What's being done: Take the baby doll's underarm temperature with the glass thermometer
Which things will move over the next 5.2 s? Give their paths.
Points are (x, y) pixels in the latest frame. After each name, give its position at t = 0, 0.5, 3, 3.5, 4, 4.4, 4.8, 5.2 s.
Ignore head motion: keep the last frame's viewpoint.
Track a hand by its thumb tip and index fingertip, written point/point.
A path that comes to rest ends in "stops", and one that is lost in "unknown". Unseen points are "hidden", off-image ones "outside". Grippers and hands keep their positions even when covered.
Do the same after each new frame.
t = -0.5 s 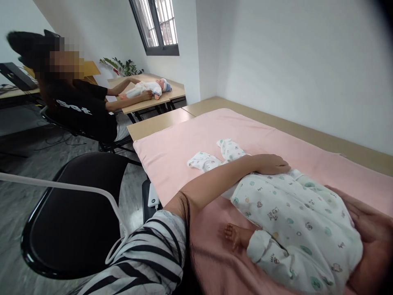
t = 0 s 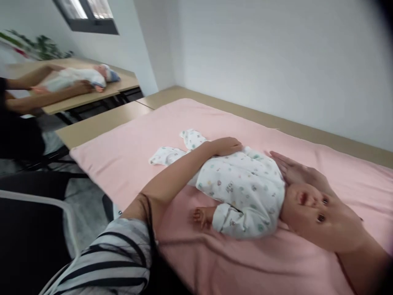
glass thermometer with blue end: hidden hidden hidden hidden (293, 130) (313, 89) (338, 105) (321, 100)
left hand: (245, 147)/(237, 153) (243, 148)/(242, 151) (225, 149)/(228, 129) unknown

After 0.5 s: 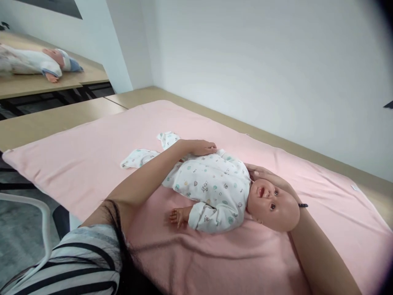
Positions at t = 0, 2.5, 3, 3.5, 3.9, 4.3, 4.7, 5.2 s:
glass thermometer with blue end: hidden hidden hidden (253, 136) (255, 107) (270, 120) (261, 116) (297, 129)
left hand: (218, 151)/(217, 154) (202, 152)/(204, 134) unknown
right hand: (255, 168)/(241, 162) (261, 165)/(266, 151) (244, 167)/(241, 173) (279, 137)/(270, 142) (302, 128)/(293, 122) (326, 128)/(298, 149) (296, 137)/(299, 128) unknown

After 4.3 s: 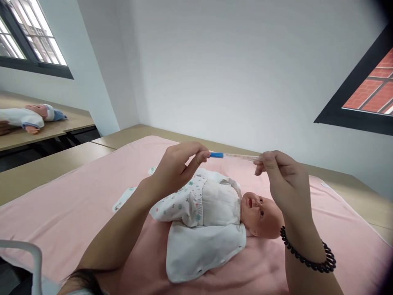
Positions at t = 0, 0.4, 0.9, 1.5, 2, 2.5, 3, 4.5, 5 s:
glass thermometer with blue end: (232, 156) (226, 153) (253, 154) (275, 155) (266, 154) (256, 167) (246, 181) stops
white patterned baby shirt: (210, 225) (210, 225) (210, 225) (210, 225) (210, 225) (212, 222) (211, 221) (209, 216) (206, 212)
left hand: (208, 153)/(207, 161) (205, 151)/(209, 151) (193, 140)/(195, 139) (191, 139)/(195, 142) (197, 166)/(191, 166) (204, 166)/(200, 160) (201, 173)/(201, 165) (184, 221)/(188, 217) unknown
right hand: (266, 154)/(258, 168) (253, 161)/(253, 154) unknown

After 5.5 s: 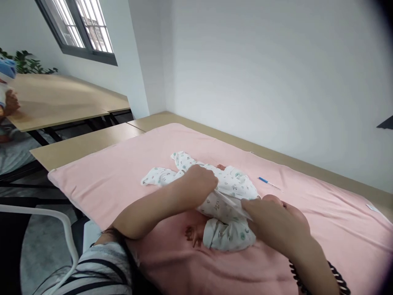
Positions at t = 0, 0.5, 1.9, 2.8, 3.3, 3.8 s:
white patterned baby shirt: (224, 206) (223, 207) (224, 209) (228, 216) stops
left hand: (201, 189)/(205, 193) (215, 183)/(221, 181) (245, 193)/(246, 197) (248, 209)/(247, 202) (249, 207)/(244, 203) (251, 206)/(246, 201)

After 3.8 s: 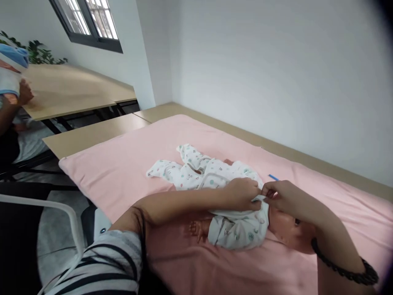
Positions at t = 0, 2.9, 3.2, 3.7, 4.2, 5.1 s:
left hand: (260, 203)/(254, 197) (265, 202)/(261, 194) (263, 197)/(259, 191) (263, 194)/(259, 194) (261, 193)/(261, 193) (261, 198)/(262, 195)

